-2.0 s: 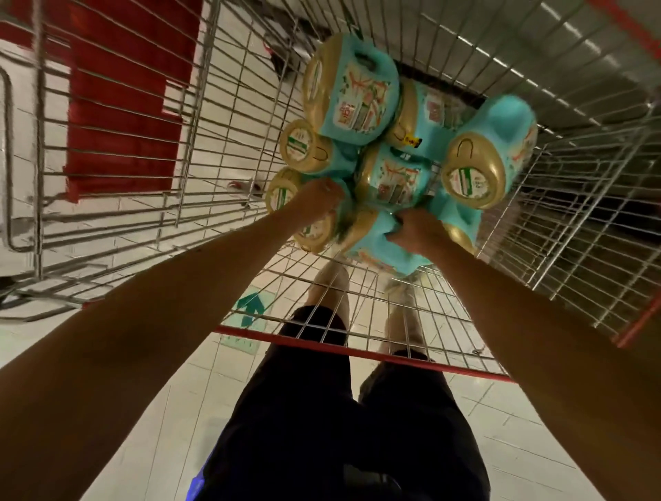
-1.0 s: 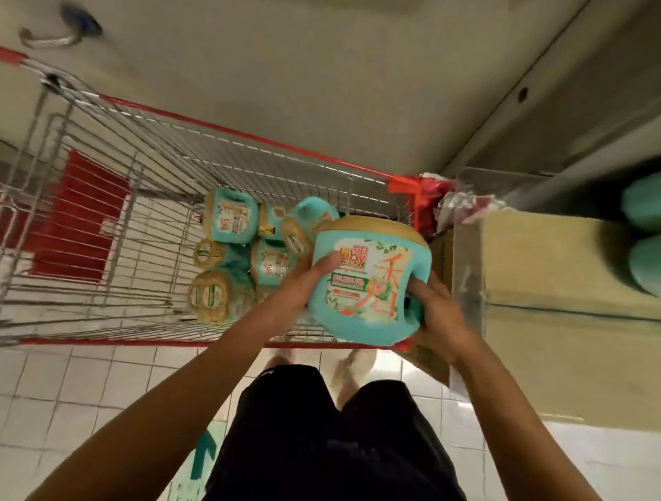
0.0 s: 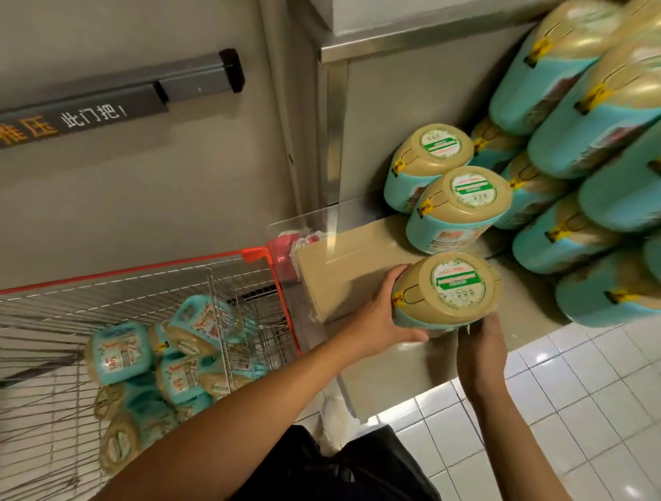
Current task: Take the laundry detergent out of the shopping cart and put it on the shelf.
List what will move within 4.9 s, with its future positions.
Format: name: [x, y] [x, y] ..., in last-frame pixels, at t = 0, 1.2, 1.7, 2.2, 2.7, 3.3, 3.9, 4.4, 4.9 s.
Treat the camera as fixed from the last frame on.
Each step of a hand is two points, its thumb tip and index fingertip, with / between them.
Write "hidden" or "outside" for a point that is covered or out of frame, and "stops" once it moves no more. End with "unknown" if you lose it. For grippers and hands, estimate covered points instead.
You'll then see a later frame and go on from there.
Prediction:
teal detergent bottle with gold cap: [444, 294] [496, 259] stops
teal detergent bottle with gold cap: [201, 323] [201, 323] [201, 323] [201, 323] [195, 330] [220, 337] [158, 354] [195, 365] [308, 343]
left hand: [428, 339]/[410, 263] [411, 303]/[404, 278] [237, 337]/[237, 328] [115, 416]/[118, 412] [124, 406]/[124, 407] [130, 388]/[134, 391] [126, 404]/[115, 377] [130, 370]/[145, 353] [275, 350]/[266, 320]
right hand: [470, 308]/[463, 291] [466, 309]/[468, 298] [288, 323]/[290, 306] [154, 360]/[157, 350] [174, 322]/[173, 308] [187, 328]/[183, 329] [156, 342]/[151, 344] [210, 345]/[206, 349] [334, 329]/[321, 328]

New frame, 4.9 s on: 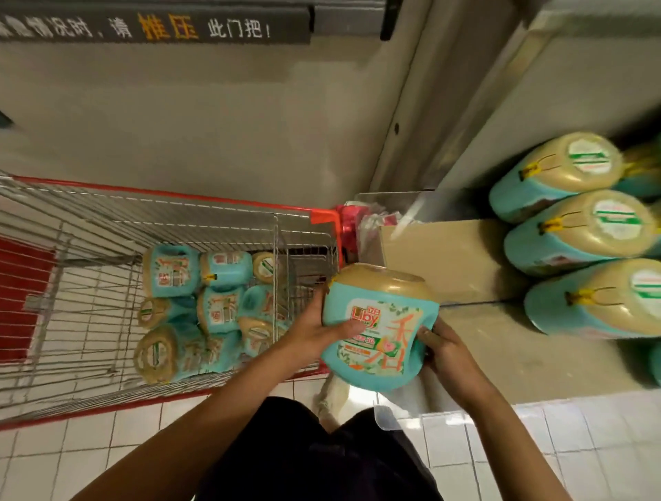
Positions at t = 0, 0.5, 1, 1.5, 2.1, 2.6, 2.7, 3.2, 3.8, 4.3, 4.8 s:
teal detergent bottle with gold cap: [379, 325] [483, 356] [602, 377] [647, 383] [622, 379] stops
teal detergent bottle with gold cap: [170, 352] [170, 352] [170, 352] [170, 352] [170, 352] [170, 352] [170, 352] [170, 352] [170, 352] [177, 339] [174, 338]
left hand: [362, 325]/[348, 291] [467, 402]/[462, 307] [564, 412]/[559, 330] [590, 412]/[554, 334] [549, 392]/[544, 340] [381, 336]/[385, 317] [340, 327]/[340, 308] [175, 304]/[179, 299] [135, 319]/[138, 316] [182, 346]/[145, 338] [160, 338]/[147, 321]
right hand: [414, 321]/[400, 316] [505, 355]/[510, 339] [608, 408]/[611, 389] outside [626, 419]/[616, 409] [419, 334]/[414, 326] [382, 317]/[378, 311] [250, 284]/[247, 289] [195, 286]/[198, 292] [183, 324]/[185, 323] [194, 306]/[198, 305]

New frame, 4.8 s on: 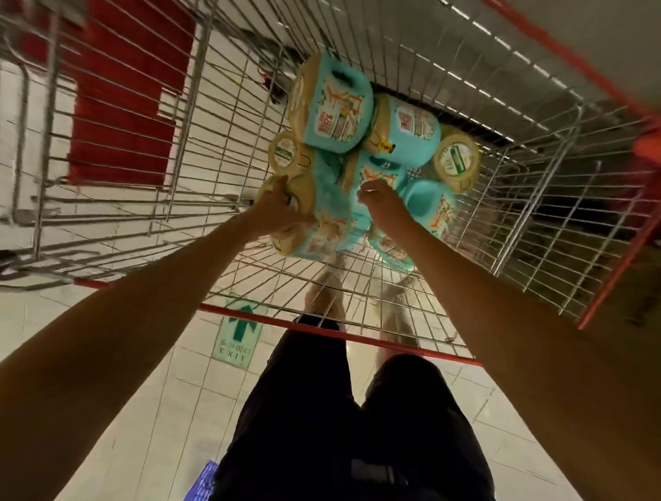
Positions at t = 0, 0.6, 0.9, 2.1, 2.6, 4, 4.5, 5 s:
teal detergent bottle with gold cap: [315, 215] [499, 303] outside hidden hidden hidden hidden hidden
left hand: [313, 224]/[293, 184] [557, 263]/[512, 194] outside unknown
right hand: [363, 195]/[363, 193] [609, 289]/[561, 287] outside unknown

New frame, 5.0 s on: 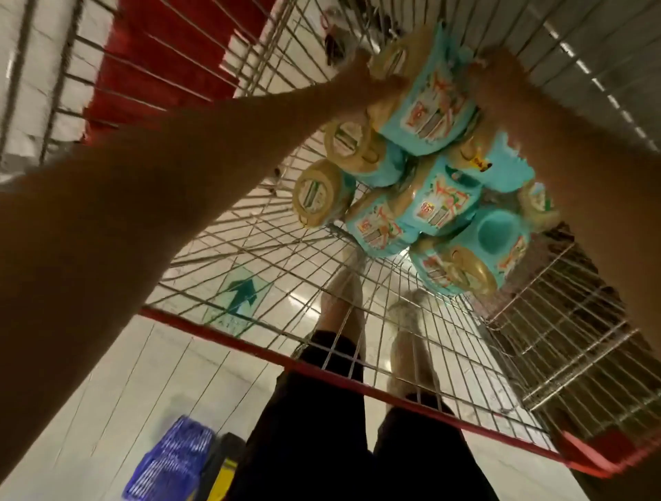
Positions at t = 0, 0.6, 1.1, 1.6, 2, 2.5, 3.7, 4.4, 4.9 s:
teal detergent bottle with gold cap: [427, 102] [422, 104] [563, 132] outside hidden hidden hidden hidden hidden

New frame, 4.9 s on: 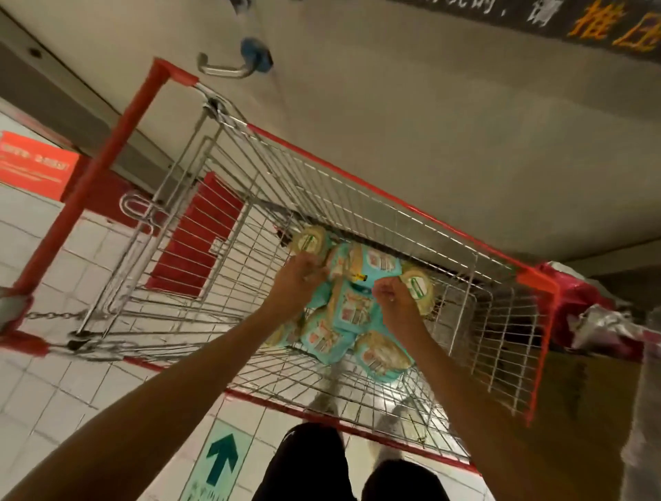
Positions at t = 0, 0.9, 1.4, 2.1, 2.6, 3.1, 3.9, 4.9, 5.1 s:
teal detergent bottle with gold cap: [315, 294] [301, 280] [295, 280] [334, 295] [440, 342] outside outside hidden hidden
left hand: [324, 270]/[318, 266] [289, 283]/[285, 270] [285, 279]/[285, 272] [299, 262]/[315, 273] [412, 322]/[420, 321] outside/[593, 389] outside outside outside
right hand: [378, 297]/[377, 297] [314, 294]/[322, 280] [300, 299]/[309, 282] [353, 282]/[349, 284] [493, 321]/[463, 325] outside unknown

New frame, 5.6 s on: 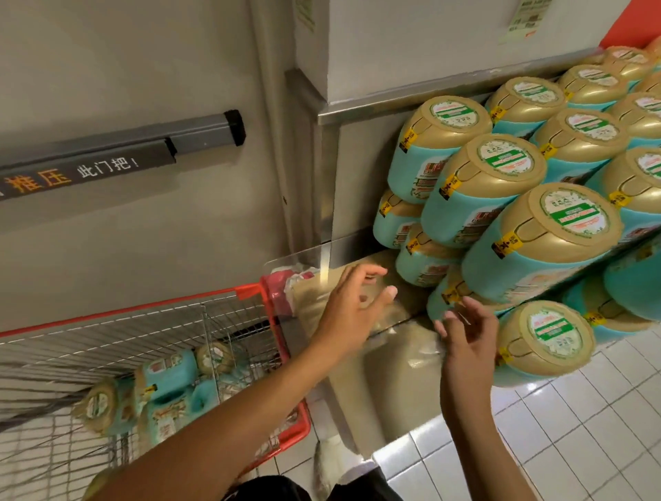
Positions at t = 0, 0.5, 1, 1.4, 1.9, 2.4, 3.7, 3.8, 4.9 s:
teal detergent bottle with gold cap: [233, 417] [233, 417] [233, 417] [233, 417] [239, 417] [231, 416] [195, 396] [205, 385] [451, 334]
left hand: [392, 286]/[387, 270] [141, 362]/[141, 358] [33, 450]/[25, 446] [108, 441]/[103, 444] [181, 436]/[184, 439] [165, 429]/[178, 425] [102, 396]/[147, 386] [120, 381]/[160, 372] [461, 342]/[423, 280]
right hand: [447, 313]/[461, 298] [215, 341]/[216, 331] [103, 392]/[109, 387] [153, 404]/[156, 400] [196, 407]/[191, 404] [195, 403]/[197, 396] [202, 369]/[197, 372] [219, 358]/[212, 358] [487, 379]/[496, 317]

